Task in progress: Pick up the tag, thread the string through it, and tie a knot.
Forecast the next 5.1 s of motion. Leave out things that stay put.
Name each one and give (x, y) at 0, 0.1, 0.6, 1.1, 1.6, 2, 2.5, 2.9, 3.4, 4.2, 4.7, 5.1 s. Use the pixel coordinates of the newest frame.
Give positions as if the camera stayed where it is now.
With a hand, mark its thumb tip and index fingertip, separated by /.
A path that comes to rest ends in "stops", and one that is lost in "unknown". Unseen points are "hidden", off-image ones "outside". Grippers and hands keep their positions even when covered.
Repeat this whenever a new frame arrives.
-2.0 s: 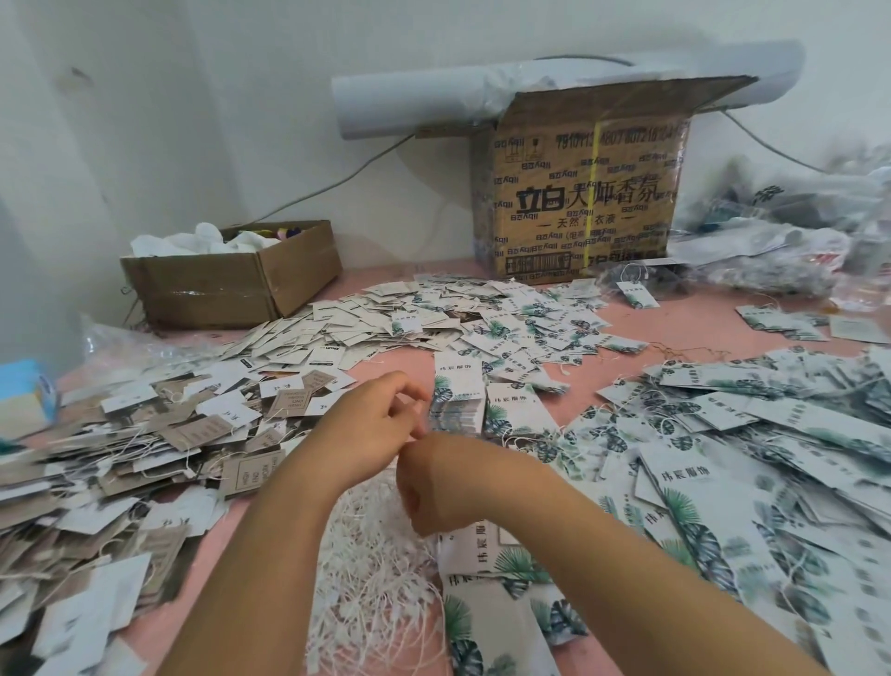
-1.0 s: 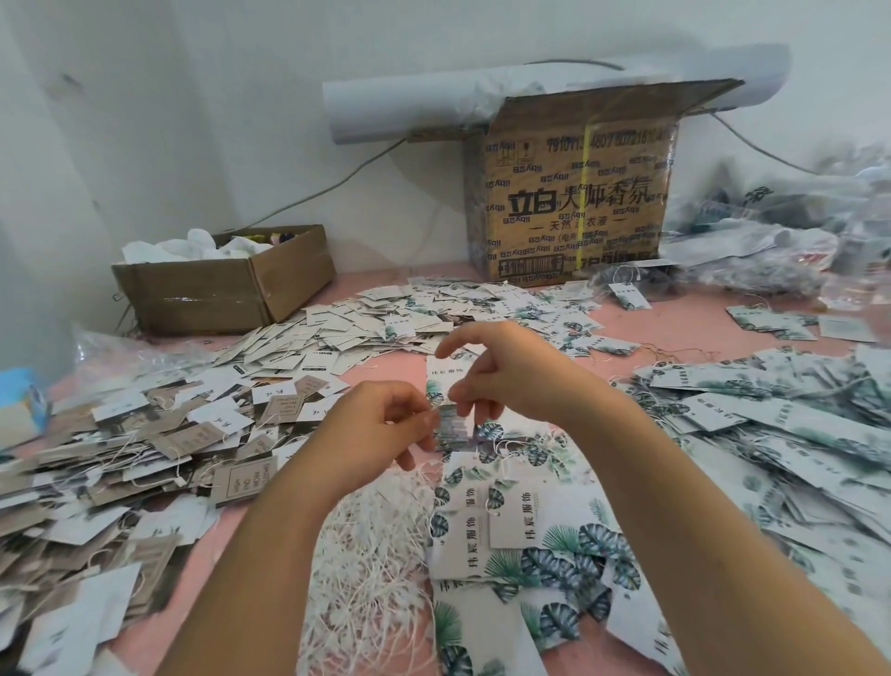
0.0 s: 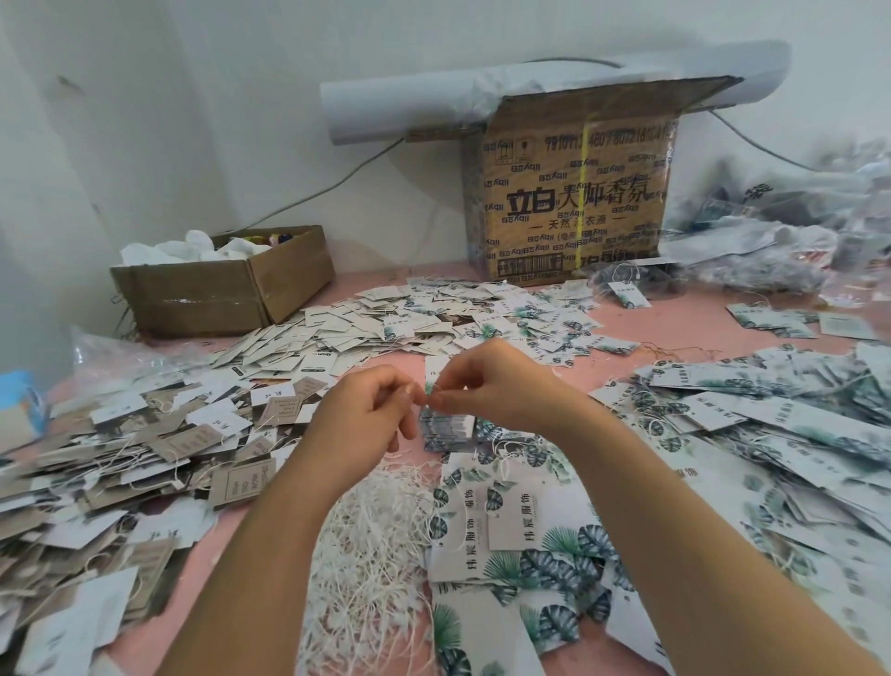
white leaf-print card tag: (446, 381) (446, 381) (446, 381) (445, 377) (391, 403) (402, 407) (406, 407) (414, 408) (418, 413) (422, 416) (442, 416) (433, 422)
translucent leaf-print tag: hidden hidden hidden hidden hidden (506, 407) (503, 409) (502, 356) (516, 388) (497, 348) (439, 384) (428, 400)
white tag string: (426, 406) (426, 406) (440, 405) (467, 425) (470, 418) hidden hidden hidden hidden hidden hidden (469, 398)
left hand: (405, 384)/(424, 401) (407, 384)/(424, 402) (418, 387)/(427, 405) (398, 392)/(408, 396) (379, 402)/(385, 378) (390, 407)/(393, 385) (397, 402)/(399, 388) (410, 408)/(395, 379) (413, 410)/(398, 376) (418, 422)/(392, 360) (405, 387)/(399, 341) (415, 377)/(424, 365)
right hand: (423, 401)/(428, 408) (421, 394)/(427, 406) (457, 386)/(436, 356) (448, 383)/(448, 391) (483, 379)/(470, 366) (490, 414)/(533, 417) (496, 410)/(534, 413) (510, 342)/(536, 371) (530, 378)/(551, 396) (509, 348)/(522, 369) (451, 383)/(478, 400) (459, 357)/(452, 363)

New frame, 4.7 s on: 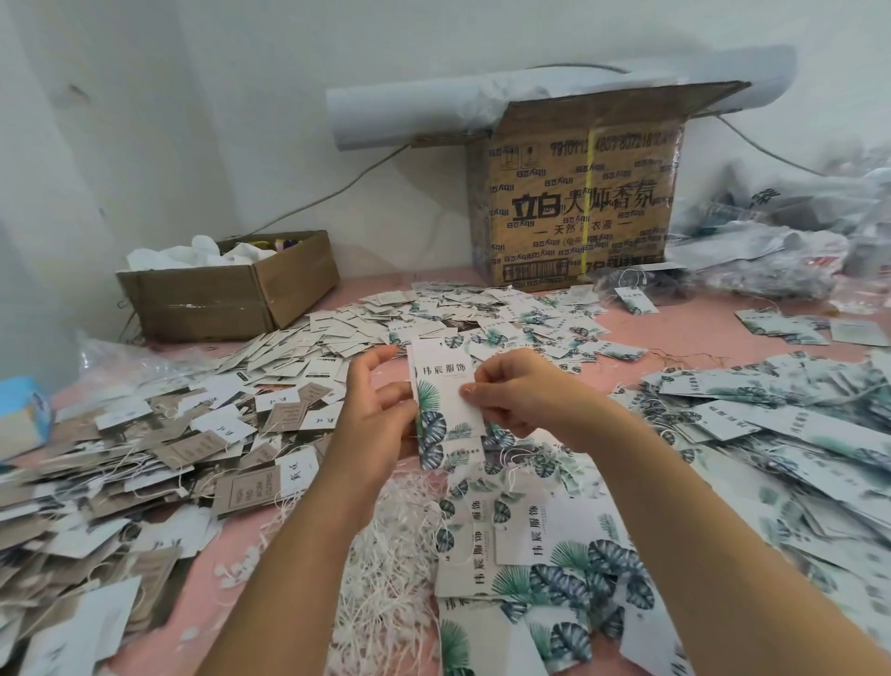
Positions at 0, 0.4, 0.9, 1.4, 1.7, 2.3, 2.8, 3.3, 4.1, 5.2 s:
white leaf-print card tag: (450, 425) (440, 432) (442, 423) (447, 420) (447, 419) (462, 413) (455, 419) (419, 447) (443, 439) (435, 433)
translucent leaf-print tag: (445, 392) (434, 408) (436, 401) (443, 395) (444, 395) (460, 396) (458, 407) (423, 439) (461, 428) (458, 422)
white tag string: hidden (476, 407) (461, 363) (463, 361) (446, 348) (434, 343) (409, 361) (411, 402) (466, 394) (436, 389)
left hand: (411, 394)/(406, 349) (422, 384)/(431, 372) (423, 373)/(437, 363) (432, 367)/(446, 352) (439, 365)/(453, 352) (414, 363)/(449, 352) (418, 358)/(424, 360) (347, 356)/(339, 353) (437, 432)/(436, 413) (423, 388)/(417, 388)
right hand: (458, 390)/(486, 408) (466, 364)/(459, 371) (455, 349)/(452, 354) (449, 336)/(451, 331) (444, 338)/(444, 338) (438, 336)/(438, 333) (417, 355)/(416, 354) (475, 352)/(480, 365) (468, 383)/(473, 389) (440, 393)/(436, 392)

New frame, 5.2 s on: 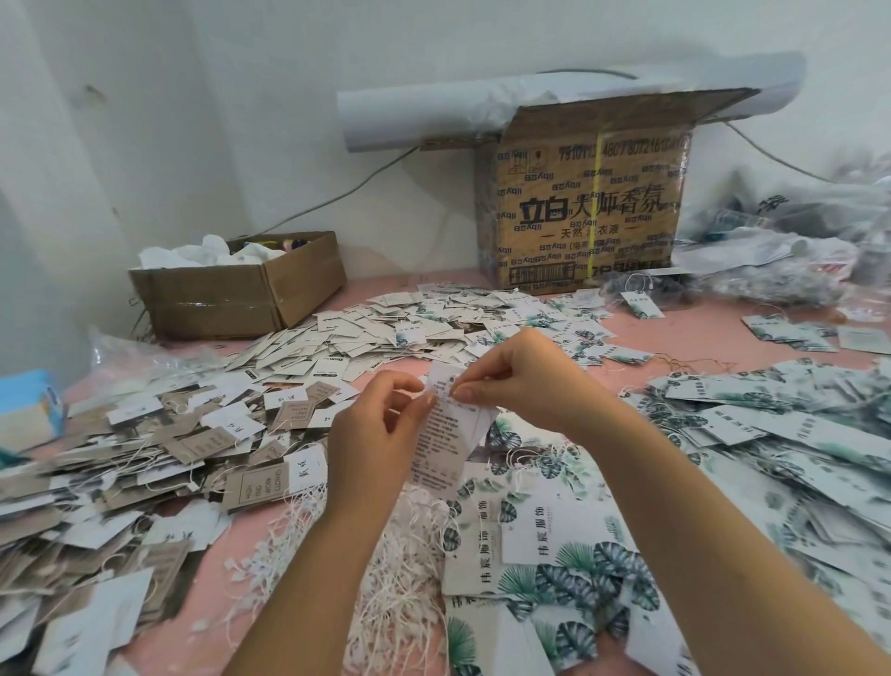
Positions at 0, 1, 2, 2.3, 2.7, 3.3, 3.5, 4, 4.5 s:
white leaf-print card tag: (444, 432) (449, 450) (461, 468) (463, 473) (463, 472) (465, 472) (464, 470) (460, 471) (471, 456)
white tag string: (445, 389) (450, 390) (455, 365) (461, 368) (458, 368) (464, 375) (463, 374) (448, 375) (463, 331)
left hand: (433, 388)/(426, 387) (454, 381)/(448, 374) (425, 336)/(439, 381) (446, 336)/(461, 384) (456, 346)/(459, 391) (466, 354)/(472, 395) (466, 347)/(473, 365) (451, 343)/(436, 347) (489, 341)/(472, 364)
right hand: (449, 393)/(445, 392) (448, 407)/(442, 405) (469, 330)/(463, 333) (467, 327)/(462, 335) (452, 344)/(448, 346) (456, 344)/(454, 352) (455, 345)/(456, 352) (443, 347)/(440, 346) (466, 307)/(465, 316)

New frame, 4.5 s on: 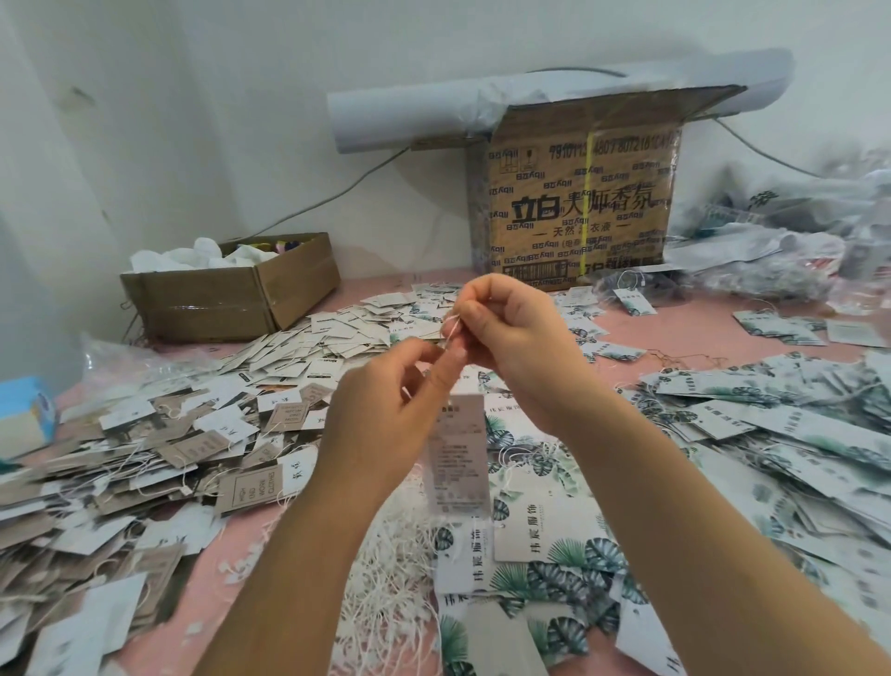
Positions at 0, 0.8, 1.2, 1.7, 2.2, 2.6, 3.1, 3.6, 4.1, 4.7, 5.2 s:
white leaf-print card tag: (458, 454) (481, 409) (448, 419) (533, 477) (540, 495) (563, 541) stops
translucent leaf-print tag: hidden (467, 382) (437, 393) (533, 463) (537, 485) (539, 514) stops
white tag string: hidden hidden hidden hidden hidden hidden (448, 418) (464, 394) (480, 437) (489, 435) (460, 458)
left hand: (475, 341)/(461, 364) (453, 376)/(425, 287) (430, 371)/(408, 308) (399, 439)/(402, 444) (422, 474)/(431, 461) (423, 476)/(427, 467) (441, 410)/(445, 427) (445, 399)/(441, 415) (418, 410)/(438, 414) (452, 438)/(459, 437) (465, 428)/(466, 415)
right hand: (455, 307)/(453, 316) (481, 345)/(470, 346) (453, 376)/(446, 373) (536, 438)/(520, 444) (519, 456)/(544, 460) (514, 447)/(554, 445) (446, 419)/(455, 421) (469, 368)/(474, 381) (519, 453)/(526, 449) (530, 400)/(538, 410) (465, 456)/(441, 427)

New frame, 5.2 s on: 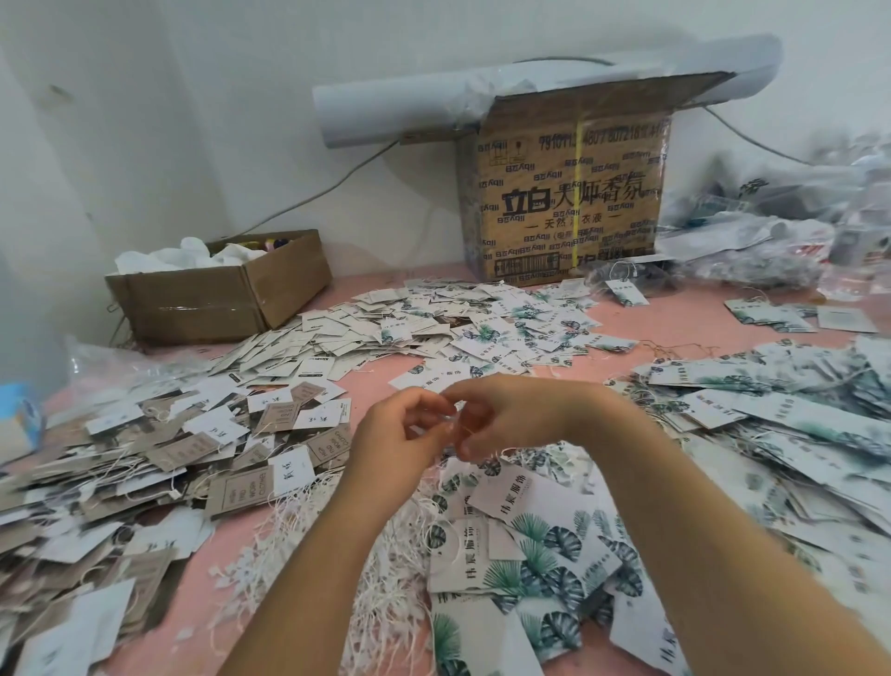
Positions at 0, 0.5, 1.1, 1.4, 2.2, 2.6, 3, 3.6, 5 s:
white leaf-print card tag: (440, 378) (439, 389) (387, 420) (392, 423) (448, 412) (453, 426) (444, 421) (448, 414) (425, 401)
translucent leaf-print tag: (502, 416) (502, 416) (502, 416) (502, 414) (463, 380) (442, 397) (436, 394) (442, 388) (429, 389)
white tag string: (451, 454) (435, 410) hidden hidden hidden hidden (484, 341) (456, 333) (407, 351)
left hand: (456, 423)/(457, 411) (422, 396)/(429, 394) (380, 411)/(382, 392) (388, 414)/(377, 383) (443, 395)/(438, 383) (427, 370)/(431, 369) (426, 371)/(425, 359) (434, 356)/(445, 348) (410, 350)/(409, 349)
right hand: (456, 452)/(432, 423) (449, 399)/(440, 396) (490, 386)/(520, 391) (487, 416)/(537, 424) (464, 370)/(493, 386) (452, 394)/(487, 404) (490, 327)/(487, 319) (451, 324)/(452, 329) (409, 351)/(408, 356)

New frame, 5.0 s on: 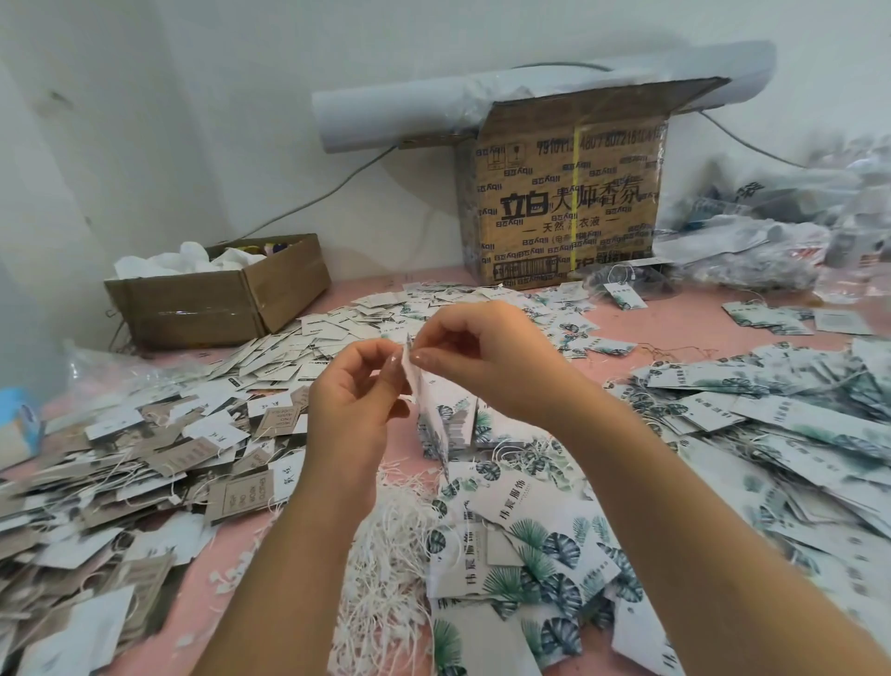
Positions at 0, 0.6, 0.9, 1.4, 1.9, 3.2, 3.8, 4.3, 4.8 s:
white leaf-print card tag: (426, 406) (412, 420) (388, 415) (450, 452) hidden (451, 466) (444, 443) (446, 411) (517, 447)
translucent leaf-print tag: (430, 394) (415, 409) (391, 404) (455, 441) hidden (456, 459) (444, 429) (434, 392) (506, 430)
white tag string: (408, 355) (433, 354) (433, 343) (432, 385) (441, 380) (458, 402) (451, 349) hidden hidden
left hand: (410, 354)/(410, 354) (360, 350)/(363, 349) (356, 349)/(359, 340) (424, 359)/(424, 344) (431, 366)/(425, 346) (454, 381)/(446, 383) (452, 412)/(448, 408) (418, 371)/(405, 357) (440, 446)/(431, 428)
right hand: (409, 355)/(409, 361) (477, 342)/(497, 358) (510, 332)/(509, 338) (427, 376)/(430, 371) (429, 366)/(433, 369) (445, 385)/(445, 379) (465, 306)/(463, 307) (445, 360)/(431, 383) (514, 425)/(510, 427)

